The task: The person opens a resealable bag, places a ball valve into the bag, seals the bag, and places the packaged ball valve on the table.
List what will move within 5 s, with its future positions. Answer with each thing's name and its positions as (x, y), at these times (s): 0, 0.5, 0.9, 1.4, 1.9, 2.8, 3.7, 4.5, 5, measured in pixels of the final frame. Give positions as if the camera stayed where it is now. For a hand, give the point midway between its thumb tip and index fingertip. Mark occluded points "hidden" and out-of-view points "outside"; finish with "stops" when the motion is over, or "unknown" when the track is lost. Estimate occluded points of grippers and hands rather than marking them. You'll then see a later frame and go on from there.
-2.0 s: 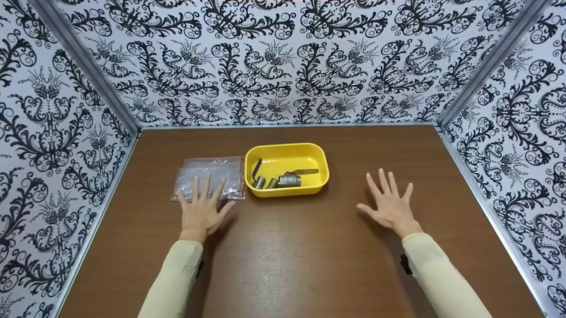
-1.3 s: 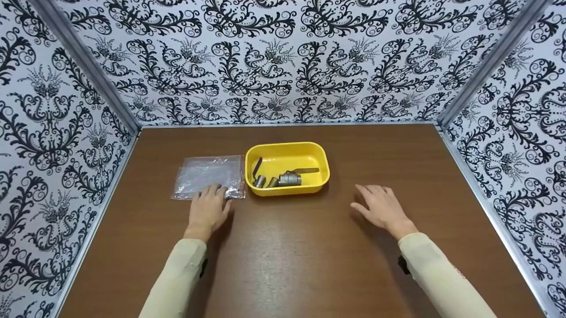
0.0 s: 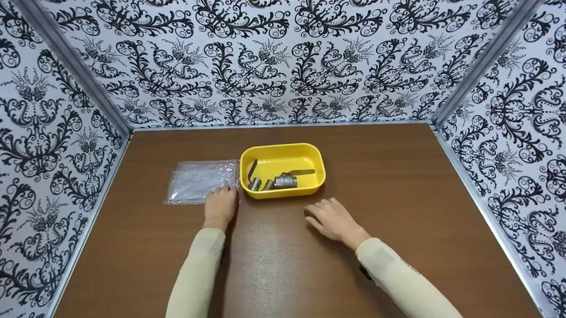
clear resealable plastic bag: (205, 181) (209, 185) (213, 220) (254, 222) (260, 220) (267, 217) (263, 219) stops
left hand: (234, 197) (231, 199) (250, 223) (284, 242) (294, 232) (293, 235) stops
right hand: (308, 217) (299, 224) (286, 224) (285, 228) (294, 230) (297, 232) (293, 236) (297, 235) (301, 236)

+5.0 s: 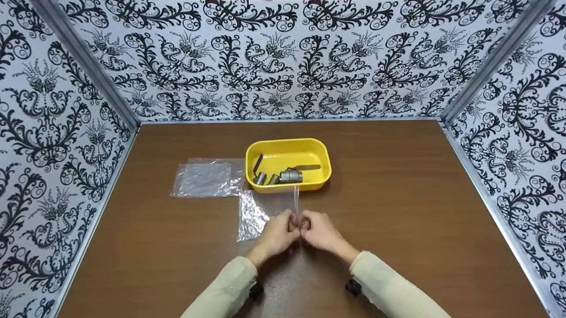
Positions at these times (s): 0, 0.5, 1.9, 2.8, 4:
clear resealable plastic bag: (267, 214) (269, 214) (278, 226) (288, 215) (274, 218)
left hand: (300, 231) (299, 228) (296, 222) (287, 207) (288, 205)
right hand: (305, 230) (301, 223) (305, 214) (305, 217) (309, 177)

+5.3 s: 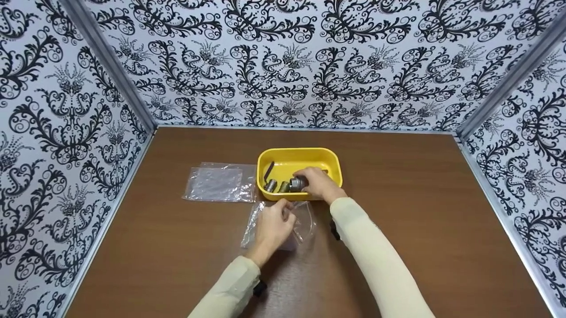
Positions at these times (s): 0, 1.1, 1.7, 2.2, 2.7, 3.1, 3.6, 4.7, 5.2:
large steel ball valve with lever handle: (299, 184) (306, 176) (314, 182) (314, 199) (309, 220) (307, 226) (304, 228) (300, 227) (298, 226)
right hand: (299, 185) (304, 179) (313, 184) (315, 200) (311, 223) (307, 232) (305, 232) (301, 236) (299, 236)

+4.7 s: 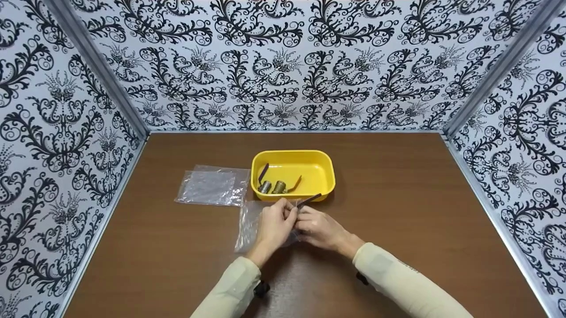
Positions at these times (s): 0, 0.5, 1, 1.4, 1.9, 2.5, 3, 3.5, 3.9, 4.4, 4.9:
clear resealable plastic bag: (264, 226) (267, 225) (273, 224) (280, 223) (288, 222) (291, 218) (288, 219) (293, 220) (293, 217) (293, 213) (295, 210)
large steel ball valve with lever handle: (294, 226) (292, 225) (291, 227) (291, 227) (291, 227) (287, 225) (281, 226) (289, 226) stops
left hand: (297, 213) (295, 211) (292, 209) (291, 207) (290, 203) (289, 199) (289, 194) (296, 196) (299, 194) (293, 214) (288, 207)
right hand: (296, 235) (293, 236) (291, 236) (291, 233) (299, 224) (310, 212) (306, 210) (307, 206) (306, 201) (307, 196) (314, 191)

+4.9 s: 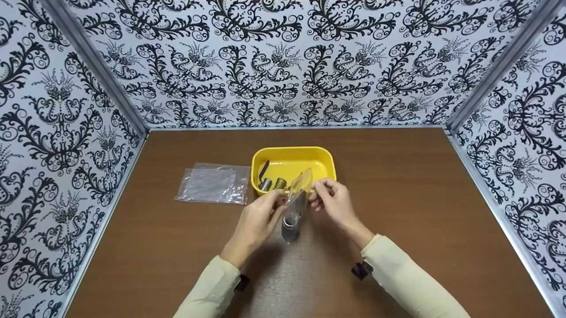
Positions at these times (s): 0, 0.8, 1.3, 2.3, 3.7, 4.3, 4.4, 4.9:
clear resealable plastic bag: (295, 208) (291, 212) (293, 211) (297, 221) (296, 222) (295, 217) stops
right hand: (315, 188) (315, 193) (316, 194) (299, 204) stops

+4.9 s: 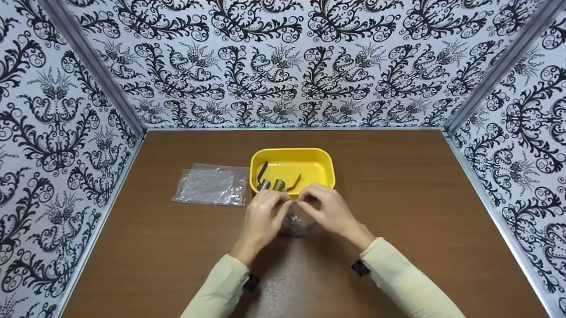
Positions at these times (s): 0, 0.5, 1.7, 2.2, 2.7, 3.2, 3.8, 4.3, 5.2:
right hand: (300, 204) (301, 204) (312, 203) (310, 201) (316, 202) (316, 203) (321, 203) (324, 201) (326, 201)

